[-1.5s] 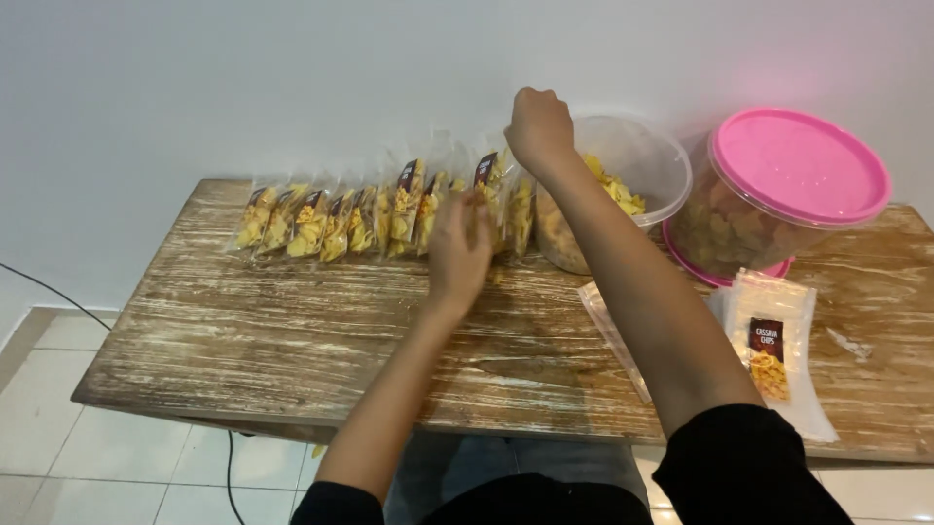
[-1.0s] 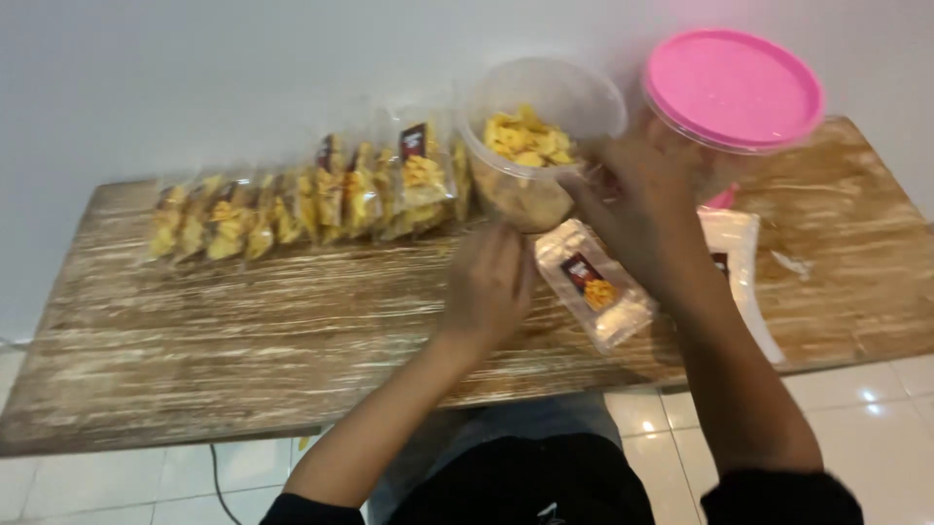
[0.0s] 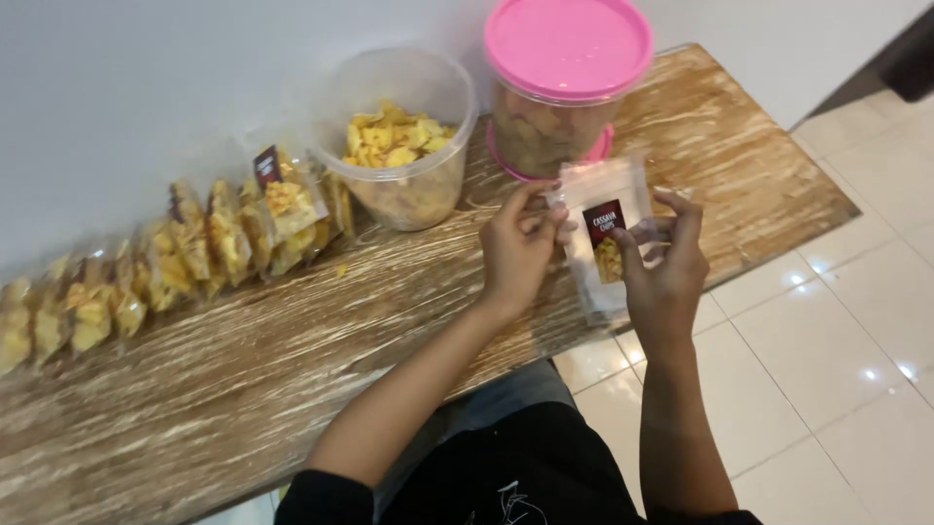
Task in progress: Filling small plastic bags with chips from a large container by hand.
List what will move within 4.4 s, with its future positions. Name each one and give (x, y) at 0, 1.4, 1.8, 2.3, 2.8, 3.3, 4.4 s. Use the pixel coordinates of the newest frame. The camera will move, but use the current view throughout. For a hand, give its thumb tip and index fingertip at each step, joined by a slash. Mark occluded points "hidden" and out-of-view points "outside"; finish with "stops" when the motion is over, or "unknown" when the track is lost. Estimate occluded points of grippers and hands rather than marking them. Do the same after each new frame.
clear labelled zip bag: (609, 238) (382, 256) (380, 257) (384, 254) (372, 249) (374, 251) (394, 256)
left hand: (561, 205)/(556, 180) (435, 266)/(444, 265) (425, 267)/(442, 274) (436, 272)/(439, 286) (433, 267)/(428, 284) (426, 264)/(436, 273) (457, 265)/(450, 279)
right hand: (616, 229)/(660, 196) (446, 270)/(449, 262) (444, 275)/(451, 267) (446, 276)/(451, 270) (439, 280)/(439, 274) (444, 273)/(441, 275) (473, 255)/(456, 255)

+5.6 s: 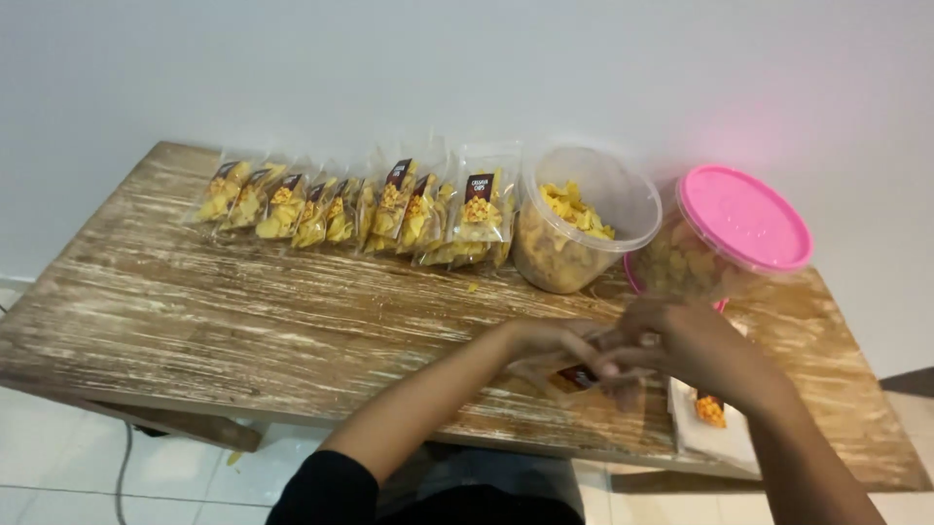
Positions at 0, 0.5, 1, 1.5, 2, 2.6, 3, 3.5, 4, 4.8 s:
clear labelled zip bag: (572, 375) (547, 346) (547, 337) (543, 332) (550, 329) (556, 326) (557, 329) (551, 325) (554, 335) (550, 328)
handful of yellow chips: hidden hidden hidden (590, 213) (612, 199) (584, 268) (576, 284) (539, 347) (542, 359) (539, 351)
left hand: (607, 379)/(648, 355) (577, 328)/(595, 331) (570, 323)/(597, 315) (565, 323)/(583, 315) (576, 328)/(597, 306) (586, 322)/(604, 281) (586, 337)/(603, 295) (561, 286)/(600, 286) (585, 301)/(609, 290) (576, 301)/(602, 287)
right hand: (603, 372)/(617, 358) (549, 259)/(528, 218) (547, 263)/(545, 241) (599, 223)/(595, 204) (625, 208)/(624, 181) (599, 280)/(589, 250) (592, 292)/(581, 262) (588, 275)/(571, 268) (570, 250)/(546, 208) (561, 233)/(553, 215)

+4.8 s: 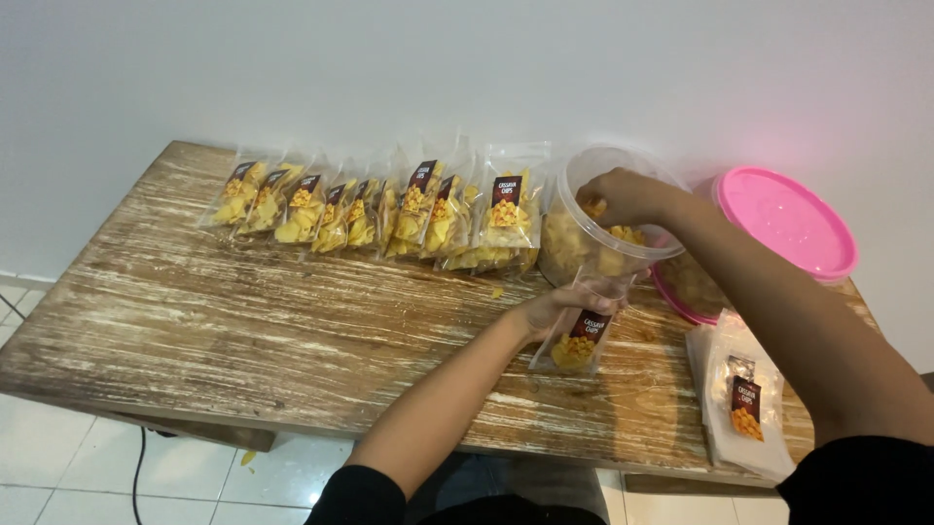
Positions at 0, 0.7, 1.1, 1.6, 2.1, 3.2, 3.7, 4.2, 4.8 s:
handful of yellow chips: hidden (606, 188) (653, 195) (643, 240) (603, 272) hidden hidden hidden hidden
handful of yellow chips: hidden hidden hidden hidden hidden hidden hidden (610, 204) (629, 190)
left hand: (612, 302)/(638, 287) (612, 307)/(630, 301) (606, 305)/(617, 300) (612, 313)/(633, 286) (613, 319)/(631, 303) (619, 327)/(637, 303) (612, 326)/(632, 305) (606, 315)/(626, 296) (570, 295)/(589, 274)
right hand: (586, 228)/(577, 209) (610, 210)/(611, 176) (670, 205)/(656, 193) (655, 246)/(644, 252) (621, 283)/(610, 269) (615, 228)/(590, 193) (599, 228)/(587, 218) (618, 206)/(614, 188) (618, 201)/(640, 182)

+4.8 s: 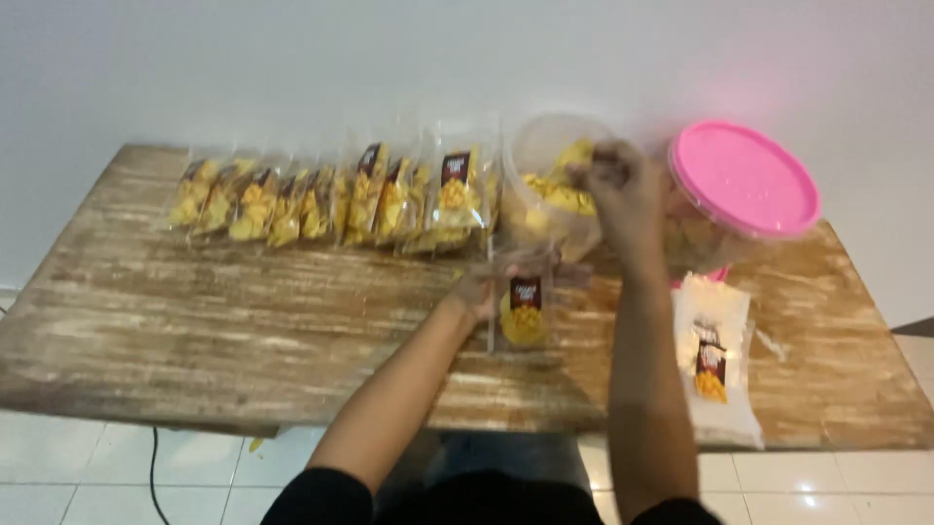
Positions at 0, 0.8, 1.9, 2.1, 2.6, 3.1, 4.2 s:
clear labelled zip bag: (524, 302) (527, 299) (518, 326) (518, 328) (515, 313) (512, 309) (503, 303)
handful of yellow chips: (574, 160) (551, 222) (553, 249) (546, 250) (533, 261) (520, 269) hidden
left hand: (525, 271)/(546, 249) (535, 281)/(562, 258) (537, 325)/(567, 288) (536, 331)/(567, 288) (532, 318)/(566, 279) (522, 288)/(567, 269) (488, 248)/(543, 251)
right hand: (562, 173)/(585, 151) (555, 229)/(570, 200) (554, 263)/(556, 218) (558, 244)/(557, 226) (545, 255)/(538, 235) (532, 260)/(527, 248) (506, 285)/(495, 271)

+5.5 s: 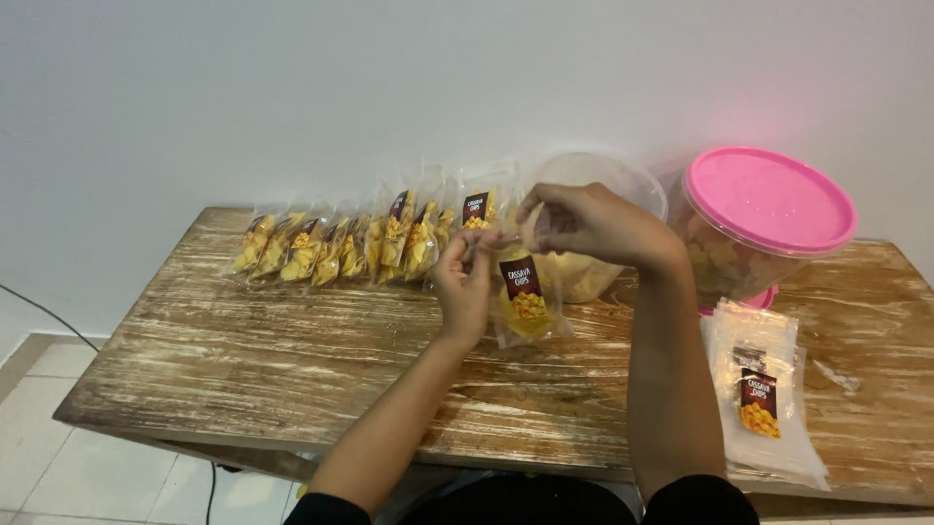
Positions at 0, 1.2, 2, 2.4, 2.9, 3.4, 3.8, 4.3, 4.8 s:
clear labelled zip bag: (524, 289) (549, 282) (525, 292) (498, 238) (483, 171) (462, 192) (453, 209) stops
clear labelled zip bag: (759, 401) (759, 401) (759, 401) (759, 401) (759, 401) (759, 401) (759, 401) (767, 397) (693, 384)
left hand: (489, 234)/(498, 244) (521, 251)/(523, 250) (507, 240)/(514, 248) (463, 183)/(479, 187) (491, 246)/(471, 219) (474, 244)/(447, 210) (676, 341)/(656, 309) (737, 371)/(763, 342) (729, 433)/(714, 389)
right hand: (536, 247)/(525, 229) (553, 250)/(565, 242) (530, 251)/(533, 250) (520, 184)/(515, 179) (500, 156)/(503, 147) (535, 193)/(535, 161) (734, 321)/(736, 290) (763, 413)/(795, 342) (723, 439)/(728, 412)

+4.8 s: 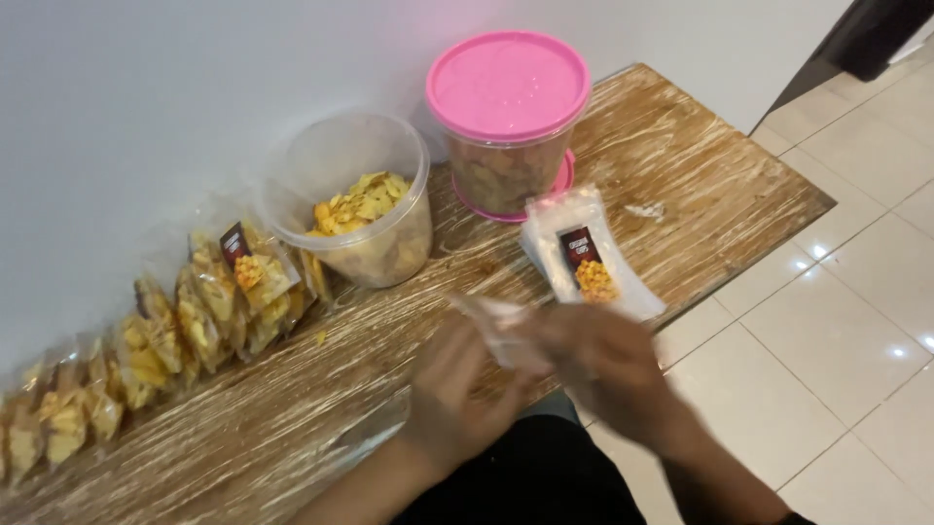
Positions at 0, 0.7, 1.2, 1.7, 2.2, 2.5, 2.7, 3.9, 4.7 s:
clear labelled zip bag: (504, 330) (362, 385) (355, 383) (352, 353) (452, 391) (382, 370) (381, 354) (378, 343) (363, 353)
handful of yellow chips: hidden hidden hidden hidden hidden hidden hidden (335, 160) (334, 285)
left hand: (542, 369)/(516, 330) (383, 407)/(406, 404) (413, 377)/(413, 383) (406, 390)/(404, 391) (410, 472)/(490, 353) (391, 343)/(420, 342) (364, 309)/(407, 299) (388, 308)/(397, 289) (392, 333)/(403, 295)
right hand: (545, 371)/(540, 340) (435, 410)/(420, 378) (433, 374)/(425, 366) (423, 372)/(400, 354) (459, 412)/(447, 392) (366, 214)/(389, 212) (353, 223)/(334, 194) (333, 171)/(326, 138) (337, 299)/(340, 257)

